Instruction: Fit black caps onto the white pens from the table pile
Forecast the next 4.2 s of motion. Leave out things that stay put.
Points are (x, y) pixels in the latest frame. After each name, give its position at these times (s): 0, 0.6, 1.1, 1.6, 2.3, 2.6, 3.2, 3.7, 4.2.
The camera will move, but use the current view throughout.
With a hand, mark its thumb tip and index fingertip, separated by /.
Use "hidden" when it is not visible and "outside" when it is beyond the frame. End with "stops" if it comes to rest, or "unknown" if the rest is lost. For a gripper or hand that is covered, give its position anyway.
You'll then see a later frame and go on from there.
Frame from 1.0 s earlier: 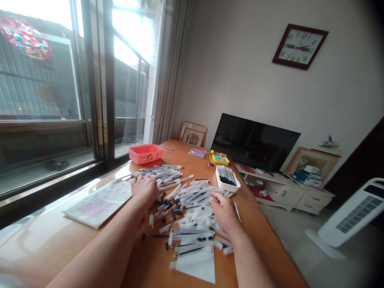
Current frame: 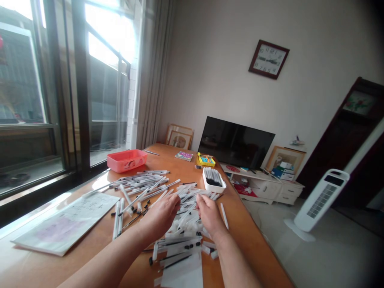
white pen: (204, 193) (204, 193) (202, 193) (199, 194) (199, 195) (198, 196) (191, 201) (198, 198) (206, 195)
right hand: (198, 193)/(198, 207) (200, 194)/(198, 206) (198, 196)/(197, 208) (198, 197)/(196, 204) (198, 196)/(198, 208) (200, 200)/(200, 200) (198, 193)/(195, 200) (208, 189)/(207, 196) (218, 187)/(216, 194)

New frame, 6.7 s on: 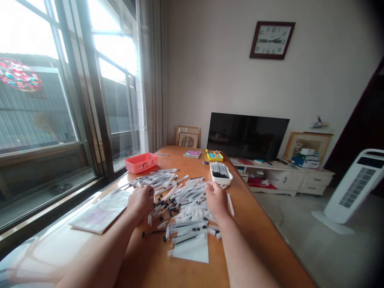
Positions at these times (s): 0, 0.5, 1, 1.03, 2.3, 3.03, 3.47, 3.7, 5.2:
white pen: (205, 185) (204, 184) (199, 188) stops
left hand: (153, 192)/(154, 194) (189, 194)/(190, 195) (192, 195)/(188, 204) (192, 195)/(188, 204) (188, 190)/(185, 198) (185, 188)/(184, 198) (183, 186)/(185, 199) (186, 188)/(183, 200) (187, 189)/(187, 201)
right hand: (208, 186)/(205, 183) (205, 180)/(201, 191) (205, 180)/(202, 193) (206, 179)/(203, 192) (208, 178)/(207, 185) (208, 177)/(206, 184) (208, 177)/(207, 184) stops

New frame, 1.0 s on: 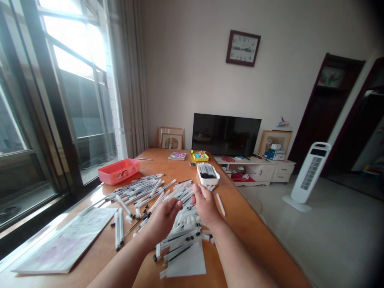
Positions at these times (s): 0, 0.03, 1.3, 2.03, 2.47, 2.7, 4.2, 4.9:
white pen: (190, 194) (190, 194) (186, 194) (185, 192) (186, 192) (187, 193) (188, 194) (214, 184)
left hand: (184, 203)/(179, 214) (183, 203)/(179, 214) (178, 198)/(176, 208) (175, 196)/(174, 208) (173, 195)/(175, 208) (176, 197)/(174, 209) (177, 197)/(177, 210) (165, 196)/(162, 202)
right hand: (195, 185)/(193, 199) (197, 184)/(194, 197) (198, 183)/(198, 190) (198, 182)/(197, 189) (199, 181)/(197, 189) (199, 181)/(198, 188) (201, 181)/(200, 188) (223, 178)/(221, 184)

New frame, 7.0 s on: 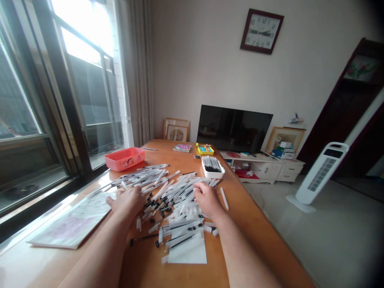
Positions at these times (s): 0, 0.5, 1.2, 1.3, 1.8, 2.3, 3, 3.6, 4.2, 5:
white pen: hidden hidden (192, 187) (191, 187) (189, 190) (188, 190) (188, 189) (187, 187) (178, 205) (179, 198)
left hand: (141, 194)/(142, 196) (145, 193)/(144, 194) (177, 206)/(180, 197) (179, 207)/(181, 200) (187, 192)/(186, 202) (185, 192)/(185, 202) (186, 192)/(187, 202) (188, 192)/(188, 203) (184, 194)/(186, 204) (180, 190)/(183, 198)
right hand: (196, 189)/(192, 187) (195, 190)/(191, 188) (197, 178)/(192, 186) (194, 179)/(191, 186) (196, 178)/(192, 187) (196, 179)/(191, 188) (196, 179)/(191, 186) (195, 178)/(191, 186) (214, 171)/(209, 177) (187, 183)/(186, 192)

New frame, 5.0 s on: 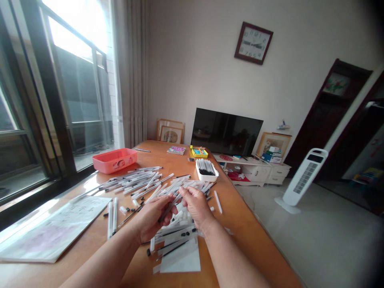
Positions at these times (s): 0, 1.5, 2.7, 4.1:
white pen: (173, 203) (183, 192) (185, 192) (210, 185)
left hand: (174, 194)/(177, 203) (176, 195)/(172, 206) (173, 193)/(175, 208) (163, 202)/(163, 203)
right hand: (182, 187)/(180, 197) (200, 179)/(196, 184) (200, 179)/(197, 185) (220, 175)/(217, 177)

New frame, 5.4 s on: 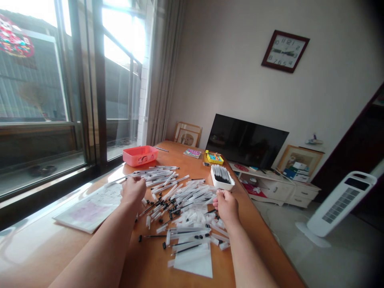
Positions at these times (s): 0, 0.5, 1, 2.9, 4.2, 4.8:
right hand: (217, 190)/(216, 197) (214, 190)/(212, 192) (210, 194)/(207, 191) (227, 193)/(226, 195) (195, 193)/(192, 200) (195, 193)/(196, 205)

